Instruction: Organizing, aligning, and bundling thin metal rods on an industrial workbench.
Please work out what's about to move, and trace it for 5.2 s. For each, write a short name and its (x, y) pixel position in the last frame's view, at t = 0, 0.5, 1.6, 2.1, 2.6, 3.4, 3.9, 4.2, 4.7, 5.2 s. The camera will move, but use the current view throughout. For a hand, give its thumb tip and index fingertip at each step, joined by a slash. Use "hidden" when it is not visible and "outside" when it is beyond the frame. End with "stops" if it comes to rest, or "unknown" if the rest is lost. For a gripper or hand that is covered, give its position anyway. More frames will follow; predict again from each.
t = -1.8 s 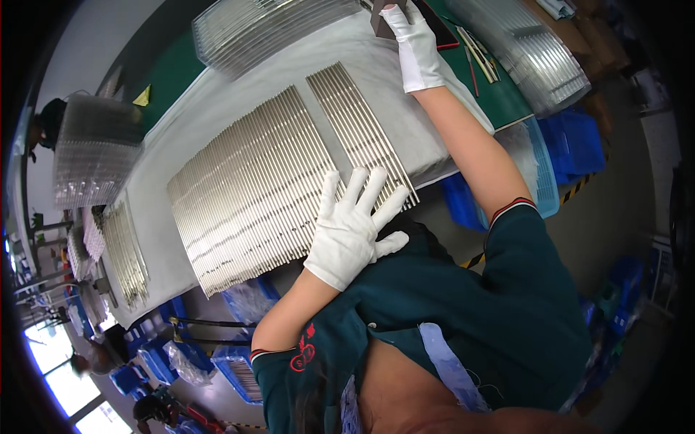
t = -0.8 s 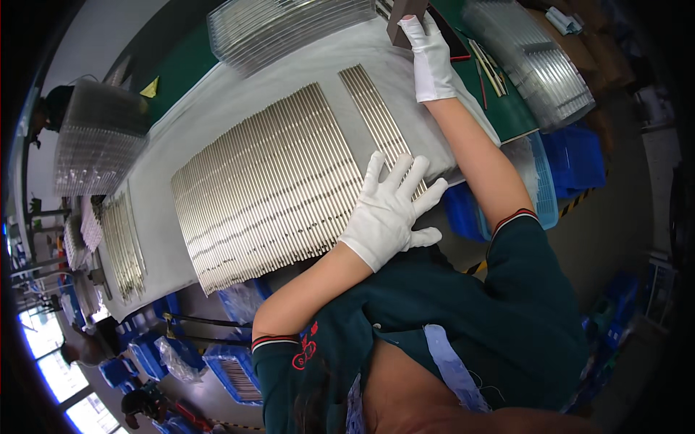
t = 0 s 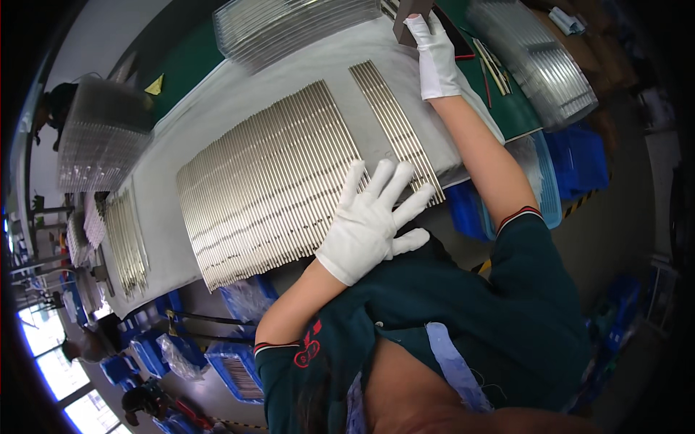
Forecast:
row of thin metal rods: (280, 180) (280, 180) (293, 178) (280, 186) (291, 182) (325, 162) (290, 174) (315, 170) (311, 168) (299, 174)
gray-brown rectangular block: (409, 20) (428, 12) (417, 23) (404, 25) (398, 30) (406, 29) (407, 20) (413, 14) (408, 13) (357, 42)
left hand: (422, 236)/(422, 186) (452, 229)/(454, 173) (383, 240)/(374, 192) (414, 240)/(410, 189) (393, 244)/(382, 193) (362, 246)/(334, 198) (358, 248)/(326, 203) (307, 249)/(259, 216) (339, 253)/(291, 207) (313, 247)/(263, 210)
right hand: (405, 18)/(409, 5) (435, 11)/(432, 6) (422, 13)/(420, 6) (402, 19)/(407, 3) (388, 25)/(400, 7) (398, 26)/(403, 5) (402, 24)/(410, 7) (412, 22)/(411, 15) (398, 24)/(406, 11) (352, 83)/(363, 25)

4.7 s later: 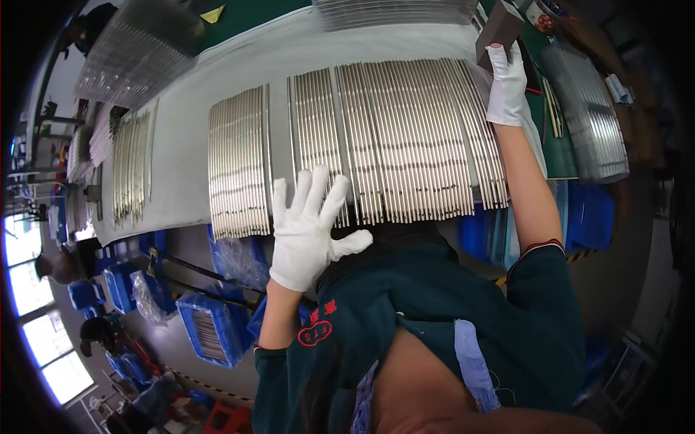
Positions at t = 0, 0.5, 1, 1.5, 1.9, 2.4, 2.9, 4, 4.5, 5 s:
row of thin metal rods: (364, 141) (349, 143) (353, 141) (346, 143) (354, 140) (360, 139) (363, 139) (358, 140) stops
gray-brown rectangular block: (498, 33) (447, 40) (395, 76) (433, 42) (437, 38) (522, 27) (525, 29) (530, 30) (520, 28) (514, 29)
left hand: (366, 235)/(330, 174) (341, 221)/(297, 169) (271, 176)/(237, 152) (411, 220)/(388, 158) (455, 227)/(462, 176) (463, 224)/(474, 181) (477, 220)/(486, 176) (466, 222)/(461, 162) (396, 222)/(383, 168) (346, 224)/(316, 176)
right hand: (489, 39)/(495, 30) (431, 75)/(457, 26) (401, 110)/(396, 47) (415, 82)/(437, 27) (413, 77)/(442, 22) (513, 33)/(513, 25) (519, 36)/(514, 23) (529, 37)/(519, 30) (512, 34)/(510, 27) (511, 35)/(509, 29)

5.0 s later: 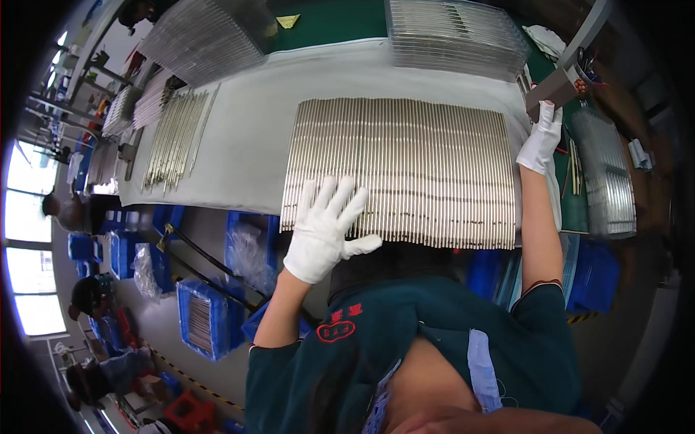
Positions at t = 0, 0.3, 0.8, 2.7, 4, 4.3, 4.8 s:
left hand: (377, 242)/(359, 193) (330, 243)/(303, 190) (329, 239)/(311, 192) (288, 216)/(300, 229) (363, 246)/(345, 188) (373, 246)/(357, 189) (353, 248)/(331, 199)
right hand: (546, 96)/(545, 90) (543, 97)/(541, 90) (530, 97)/(536, 91) (540, 99)/(542, 93) stops

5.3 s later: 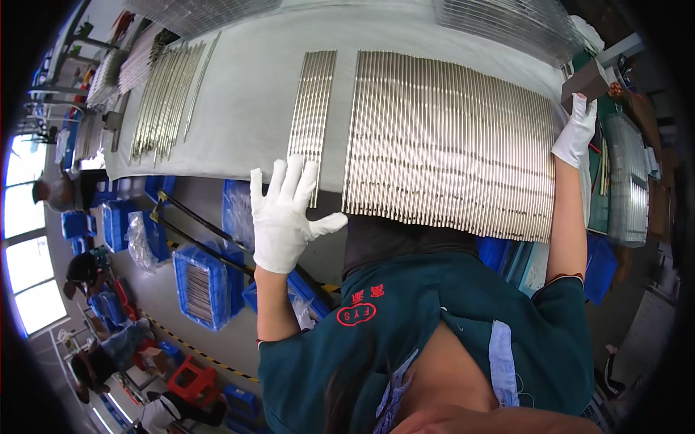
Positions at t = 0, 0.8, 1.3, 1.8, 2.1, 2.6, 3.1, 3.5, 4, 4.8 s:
row of thin metal rods: (437, 139) (437, 140) (444, 140) (445, 140) (443, 142) (441, 142) (447, 145) (442, 145) (452, 144) (429, 133)
gray-brown rectangular block: (584, 84) (585, 82) (584, 83) (582, 82) (581, 82) (580, 81) (577, 80) (575, 82) (569, 83) (567, 83)
left hand: (345, 218)/(308, 163) (363, 235)/(323, 178) (370, 234)/(344, 182) (393, 248)/(379, 190) (368, 236)/(346, 184) (420, 251)/(420, 195) (395, 240)/(381, 184) (401, 245)/(399, 195) (434, 250)/(441, 199) (427, 243)/(431, 194)
right hand: (577, 88)/(582, 83) (579, 87)/(581, 81) (578, 87)/(582, 81) (572, 85)/(576, 78) (572, 85)/(581, 81) (570, 84)/(582, 81) (570, 88)/(580, 82) (571, 87)/(579, 78) (559, 87)/(574, 79) (557, 86)/(574, 78)

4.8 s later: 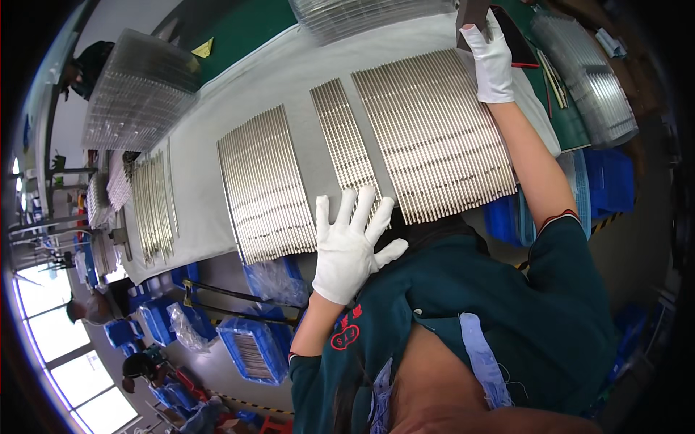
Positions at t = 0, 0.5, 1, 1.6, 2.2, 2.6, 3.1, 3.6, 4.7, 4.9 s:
row of thin metal rods: (358, 146) (346, 153) (389, 147) (372, 144) (351, 148) (356, 152) (360, 152) (363, 154) (348, 154) (337, 156)
left hand: (403, 243)/(385, 199) (380, 243)/(358, 201) (432, 236)/(429, 185) (421, 237)/(409, 185) (427, 236)/(420, 182) (451, 232)/(456, 178) (425, 237)/(417, 184) (426, 234)/(422, 181) (432, 235)/(425, 182) (455, 231)/(456, 177)
right hand: (462, 29)/(477, 10) (466, 26)/(478, 8) (456, 24)/(470, 4) (453, 28)/(469, 8) (472, 18)/(478, 6) stops

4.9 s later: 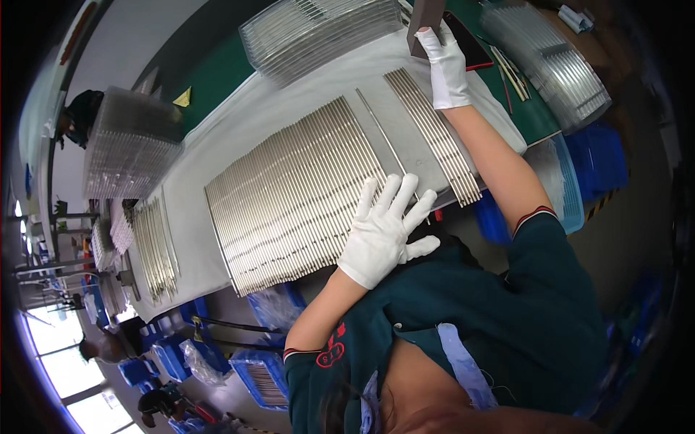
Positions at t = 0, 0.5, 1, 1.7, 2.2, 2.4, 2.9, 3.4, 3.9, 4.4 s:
gray-brown rectangular block: (425, 24) (425, 23) (430, 21) (440, 22) (427, 21) (380, 41) (358, 45) (366, 50) (357, 51) (349, 55)
left hand: (433, 244)/(425, 192) (418, 245)/(400, 195) (416, 231)/(396, 190) (466, 238)/(471, 188) (386, 247)/(358, 208) (346, 258)/(307, 231) (324, 271)/(287, 253) (389, 247)/(356, 202) (391, 242)/(358, 199) (385, 244)/(354, 201)
right hand: (421, 27)/(423, 18) (422, 27)/(422, 18) (424, 25)/(423, 16) (438, 19)/(433, 11) (418, 26)/(425, 11) (375, 61)/(388, 27) (365, 50)/(365, 33) (372, 45)/(373, 25) (381, 50)/(365, 22) (411, 199)/(403, 151)

